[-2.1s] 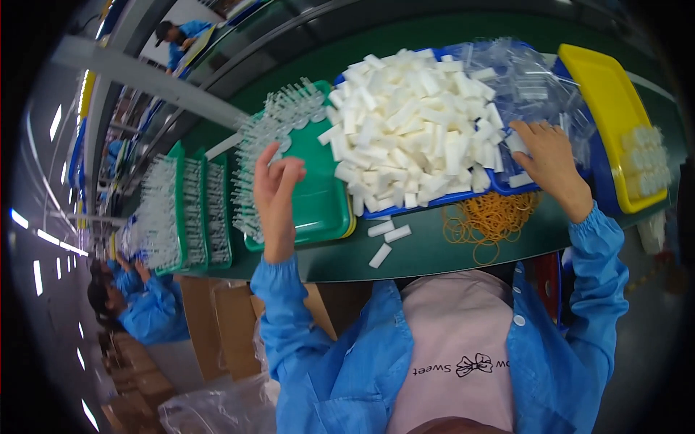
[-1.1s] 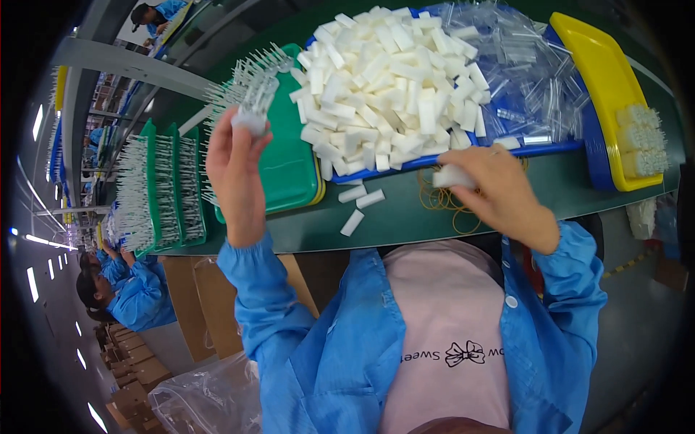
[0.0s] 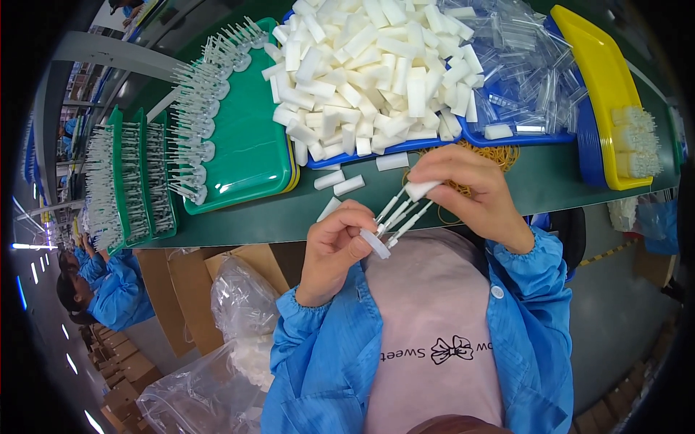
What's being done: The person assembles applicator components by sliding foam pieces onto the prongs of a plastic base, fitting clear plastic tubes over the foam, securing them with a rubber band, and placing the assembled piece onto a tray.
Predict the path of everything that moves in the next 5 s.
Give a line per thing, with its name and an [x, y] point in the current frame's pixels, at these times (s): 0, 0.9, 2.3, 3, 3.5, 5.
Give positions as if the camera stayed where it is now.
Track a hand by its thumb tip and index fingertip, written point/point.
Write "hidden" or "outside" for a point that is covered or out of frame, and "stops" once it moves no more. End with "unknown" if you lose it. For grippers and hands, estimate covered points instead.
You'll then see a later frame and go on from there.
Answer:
pronged plastic base: [379, 238] [415, 261] [349, 250] [377, 250] [383, 238] [273, 239]
white foam piece: [424, 188] [433, 254] [367, 230] [398, 219] [402, 219] [288, 216]
white foam piece: hidden hidden [389, 172] [396, 199] [393, 215] [276, 214]
left hand: [369, 244]/[374, 228] [411, 272]/[415, 249] [339, 256]/[333, 240] [367, 264]/[376, 254] [368, 261]/[383, 252] [266, 249]/[249, 228]
right hand: [433, 191]/[422, 179] [450, 246]/[448, 236] [409, 176]/[404, 163] [424, 198]/[416, 170] [413, 198]/[400, 176] [346, 211]/[344, 200]

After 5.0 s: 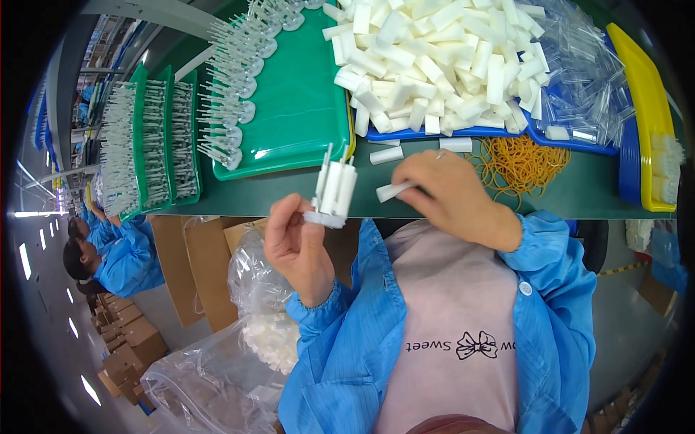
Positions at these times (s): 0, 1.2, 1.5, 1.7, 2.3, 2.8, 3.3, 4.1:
pronged plastic base: [325, 215] [396, 241] [401, 231] [404, 235] [409, 227] [363, 210] [316, 204] [392, 231]
white foam piece: [345, 191] [419, 221] [426, 211] [429, 216] [433, 212] hidden hidden hidden
white foam piece: [331, 188] [407, 212] [409, 200] [414, 202] [416, 194] hidden hidden hidden
white foam piece: [392, 191] [447, 165] [447, 165] [455, 175] [433, 193] [375, 184] [327, 177] hidden
white foam piece: [386, 155] [386, 155] [386, 155] [386, 155] [386, 155] [386, 155] [385, 174] [408, 174]
left hand: [316, 225]/[298, 201] [381, 258]/[393, 252] [389, 249]/[402, 243] [389, 250]/[404, 246] [397, 241]/[409, 233] [351, 210]/[340, 193] [307, 211]/[298, 193] [380, 245]/[399, 227]
right hand: [405, 193]/[405, 180] [455, 153]/[452, 158] [451, 161]/[447, 159] [456, 166]/[453, 162] [446, 189]/[445, 177] [421, 168]/[416, 142] [409, 175]/[402, 170] [435, 177]/[427, 165]

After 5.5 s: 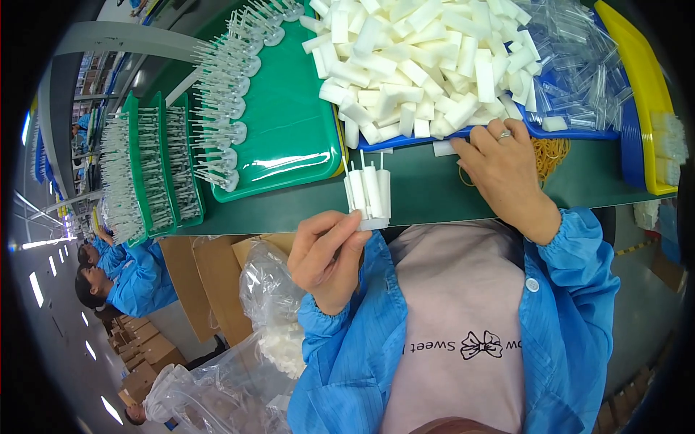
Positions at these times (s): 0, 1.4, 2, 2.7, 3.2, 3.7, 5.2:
pronged plastic base: [371, 221] [292, 275] [267, 316] [279, 330] [285, 328] [294, 318] [309, 272]
left hand: [365, 229]/[353, 213] [288, 275]/[269, 275] [271, 315]/[253, 317] [276, 335]/[267, 332] [281, 334]/[272, 332] [288, 325]/[277, 320] [299, 277]/[290, 270]
right hand: [471, 160]/[464, 148] [390, 189]/[366, 172] [374, 182]/[354, 157] [364, 174]/[344, 150] [354, 180]/[336, 161] [370, 197]/[359, 177] [364, 186]/[349, 161]

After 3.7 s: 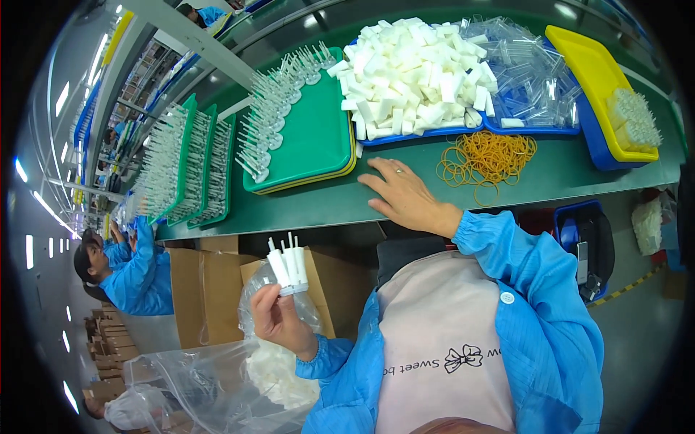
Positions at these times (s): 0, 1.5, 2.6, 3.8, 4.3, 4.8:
pronged plastic base: [293, 288] [316, 241] [340, 234] [373, 222] [411, 218] [416, 210]
white foam piece: hidden hidden hidden [405, 120] [418, 127] [418, 129]
left hand: [285, 293]/[276, 286] [306, 244]/[300, 236] [330, 235]/[322, 228] [366, 225]/[362, 212] [405, 235]/[409, 211] [411, 231]/[425, 208]
right hand: [375, 201]/[366, 181] [370, 193]/[360, 171] [381, 176]/[365, 160] [410, 124]/[413, 118] [418, 121]/[420, 120] [410, 121]/[416, 118]

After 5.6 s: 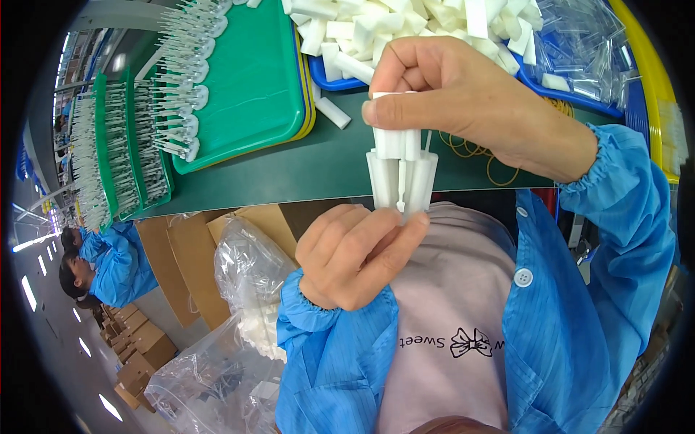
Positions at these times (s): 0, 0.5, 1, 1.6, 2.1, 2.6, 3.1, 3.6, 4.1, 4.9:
pronged plastic base: [401, 212] [413, 209] [413, 200] [422, 214] [424, 209] [421, 210] [416, 217] [420, 213] [421, 189] [383, 175]
white foam piece: [396, 128] [432, 142] [416, 127] [441, 145] [446, 139] [436, 169] [428, 188] [425, 184] hidden hidden
left hand: [392, 232]/[416, 215] [399, 237]/[429, 219] [406, 227]/[429, 208] [412, 239]/[440, 225] [413, 230]/[443, 216] [411, 232]/[441, 218] [408, 234]/[433, 231] [422, 209]/[395, 122] [397, 177]/[413, 134] [350, 155]/[368, 120]
right hand: [372, 113]/[385, 111] [399, 123]/[417, 129] [390, 89]/[407, 100] [438, 129]/[441, 117] [444, 126]/[451, 113] [455, 153]/[443, 142] [448, 177]/[444, 165] [438, 188]/[428, 166] [431, 198]/[419, 144] [563, 59]/[561, 43]

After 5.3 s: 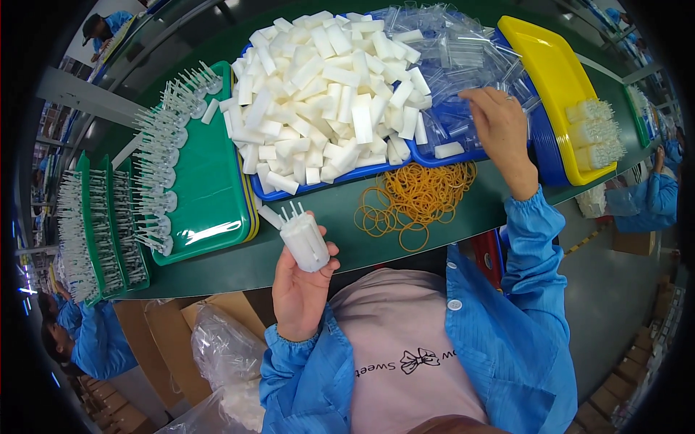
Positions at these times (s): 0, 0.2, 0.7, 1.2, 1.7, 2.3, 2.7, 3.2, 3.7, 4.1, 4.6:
pronged plastic base: [314, 261] [317, 257] [339, 252] [334, 264] [323, 271] [333, 264] [328, 255] [327, 250] [322, 250] stops
clear plastic tube: hidden [487, 97] [422, 210] [384, 263] [391, 260] [383, 248] [384, 239] [387, 219] [385, 227] [386, 231] [380, 228]
left hand: [279, 247]/[304, 216] [285, 258]/[302, 220] [354, 264]/[329, 225] [364, 276]/[340, 246] [351, 279]/[339, 260] [352, 270]/[348, 245] [350, 260]/[345, 239] [346, 256]/[342, 236] [341, 254]/[335, 235] [343, 260]/[337, 243] [348, 263]/[332, 236]
right hand: [474, 107]/[466, 97] [485, 105]/[479, 76] [449, 221]/[460, 179] [414, 267]/[403, 220] [406, 269]/[399, 227] [405, 253]/[408, 203] [403, 243]/[401, 199] [399, 228]/[397, 199] [392, 231]/[392, 216] [395, 233]/[394, 220] [388, 229]/[388, 216]

